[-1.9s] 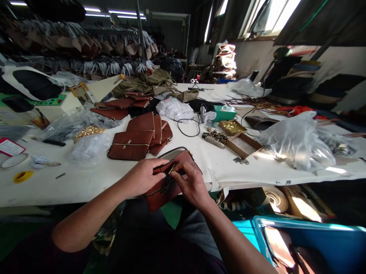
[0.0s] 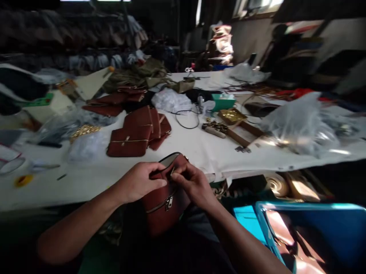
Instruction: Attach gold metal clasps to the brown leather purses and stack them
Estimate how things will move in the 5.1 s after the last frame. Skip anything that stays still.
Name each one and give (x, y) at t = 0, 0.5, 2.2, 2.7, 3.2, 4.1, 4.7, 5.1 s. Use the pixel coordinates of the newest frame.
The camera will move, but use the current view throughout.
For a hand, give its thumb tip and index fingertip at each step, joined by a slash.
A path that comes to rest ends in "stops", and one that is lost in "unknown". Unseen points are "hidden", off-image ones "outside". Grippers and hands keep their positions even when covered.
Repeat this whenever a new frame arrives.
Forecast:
brown leather zippered purse: (166, 196) (150, 199) (165, 167) (158, 170) (156, 201) (156, 211) (158, 206) (162, 206)
gold metal clasp: (172, 173) (160, 173) hidden hidden (162, 185) (163, 184) (165, 182) (166, 183)
left hand: (165, 182)/(168, 175) (155, 180)/(161, 176) (159, 184)/(164, 176) (155, 189)/(155, 179) (159, 191)/(160, 185) (158, 185)/(161, 189) (160, 185)/(163, 185) (163, 185)/(166, 187)
right hand: (169, 174)/(172, 178) (159, 174)/(164, 177) unknown

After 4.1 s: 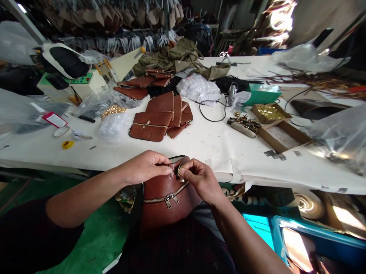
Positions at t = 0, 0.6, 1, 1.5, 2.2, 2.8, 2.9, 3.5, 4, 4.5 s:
brown leather zippered purse: (169, 194) (171, 191) (174, 191) (174, 185) (166, 189) (164, 190) (165, 190) (164, 144) (174, 171) (171, 169)
gold metal clasp: (179, 171) (181, 170) (182, 171) (183, 171) (172, 161) (174, 159) (175, 159) hidden hidden hidden
left hand: (174, 171)/(176, 175) (176, 172)/(178, 173) (179, 173)/(181, 175) (178, 171)/(180, 168) (172, 163)/(173, 161) (173, 162)/(176, 161) (174, 162)/(177, 160) (162, 166)/(165, 167) (188, 218)/(188, 198) (186, 204)/(188, 186)
right hand: (179, 169)/(182, 175) (181, 170)/(184, 174) (184, 170)/(186, 176) (187, 171)/(191, 160) (173, 163)/(179, 169) (174, 161)/(174, 169) (176, 161)/(176, 170) (169, 161)/(173, 164) (196, 175)/(193, 180) (196, 176)/(195, 182)

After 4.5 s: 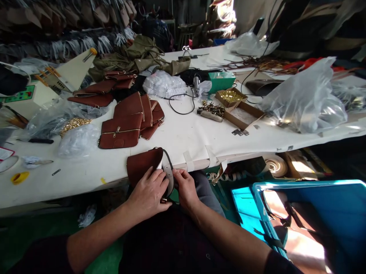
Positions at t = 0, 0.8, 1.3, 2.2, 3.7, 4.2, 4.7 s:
small metal backing plate: (236, 132) (236, 132) (236, 132) (242, 136) (165, 172) stops
hand tool with wrapped handle: (211, 116) (211, 116) (211, 116) (211, 116) (211, 116) (211, 116) (202, 115)
left hand: (170, 199)/(169, 182) (165, 190)/(171, 172) (167, 190)/(170, 171) (165, 190)/(168, 171) (162, 190)/(167, 174) stops
right hand: (174, 170)/(175, 175) (171, 175)/(174, 178) (237, 132)/(237, 131) (236, 135)/(241, 134) (166, 169)/(166, 168) (201, 121)/(204, 113) (193, 117)/(195, 114)

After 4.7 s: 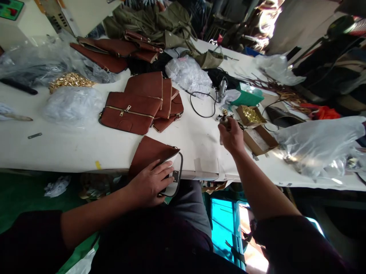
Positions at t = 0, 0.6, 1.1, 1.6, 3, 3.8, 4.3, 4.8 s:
brown leather zippered purse: (154, 162) (153, 163) (153, 161) (153, 165) (200, 216) (188, 187) stops
small metal backing plate: (174, 176) (172, 180) (170, 180) (172, 185) hidden (167, 187) (168, 184) (172, 183)
hand tool with wrapped handle: (225, 126) (187, 158) (206, 164) hidden (183, 176) (170, 149) (187, 163) (182, 164)
left hand: (167, 195)/(175, 179) (167, 193)/(174, 181) (166, 194)/(174, 178) (166, 195)/(174, 178) (186, 224)/(183, 200) (183, 202)/(175, 187) (184, 191)/(175, 186) (184, 189)/(174, 185)
right hand: (218, 126)/(221, 122) (187, 141)/(186, 154) (187, 160)/(188, 169) unknown

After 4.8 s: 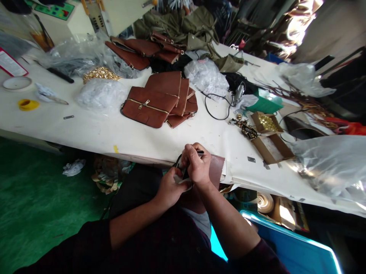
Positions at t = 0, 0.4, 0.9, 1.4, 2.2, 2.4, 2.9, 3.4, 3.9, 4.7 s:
brown leather zippered purse: (197, 181) (198, 182) (191, 188) (176, 168) (174, 169) (177, 172) (173, 170) (171, 174) (163, 177) (163, 178)
small metal backing plate: (180, 171) (181, 169) (183, 167) (188, 144) (183, 144) (181, 145) (179, 147) hidden hidden hidden
hand tool with wrapped handle: (192, 159) (191, 162) (223, 132) (238, 148) stops
tape strip with tan backing: hidden hidden hidden (236, 197) (247, 202) (234, 197) (205, 184) (200, 183) (191, 189) (189, 188)
left hand: (191, 183)/(182, 178) (189, 183)/(179, 180) (182, 185)/(172, 177) (179, 152)/(179, 146) (172, 152)/(176, 144) (172, 154)/(177, 142) (172, 156)/(181, 136) (174, 156)/(178, 150) (170, 159)/(176, 154) (173, 162)/(176, 155)
right hand: (188, 143)/(191, 156) (186, 150)/(189, 163) (231, 133)/(230, 140) (244, 191)/(238, 192) (242, 187)/(239, 193) (199, 158)/(203, 163) (184, 152)/(190, 154) (183, 157)/(191, 160) (175, 162)/(183, 164) (173, 162)/(180, 163)

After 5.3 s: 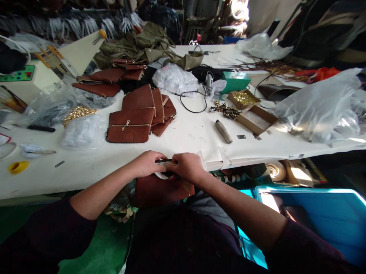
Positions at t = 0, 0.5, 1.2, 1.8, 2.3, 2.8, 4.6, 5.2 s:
brown leather zippered purse: (163, 188) (163, 189) (162, 193) (167, 192) (187, 191) (217, 201) hidden hidden
tape strip with tan backing: (192, 188) (194, 187) (217, 195) (239, 202) (229, 188) (239, 176) stops
left hand: (167, 170)/(170, 162) (169, 167)/(167, 162) (167, 166)/(169, 165) (170, 170)/(165, 165) (187, 175)/(181, 167) (218, 184)/(219, 180) unknown
right hand: (168, 166)/(174, 165) (172, 166)/(176, 165) (170, 171)/(168, 171) (243, 177)/(237, 181) (237, 166)/(234, 175) (233, 205)/(230, 193) (225, 113)/(226, 106) (227, 115)/(225, 114)

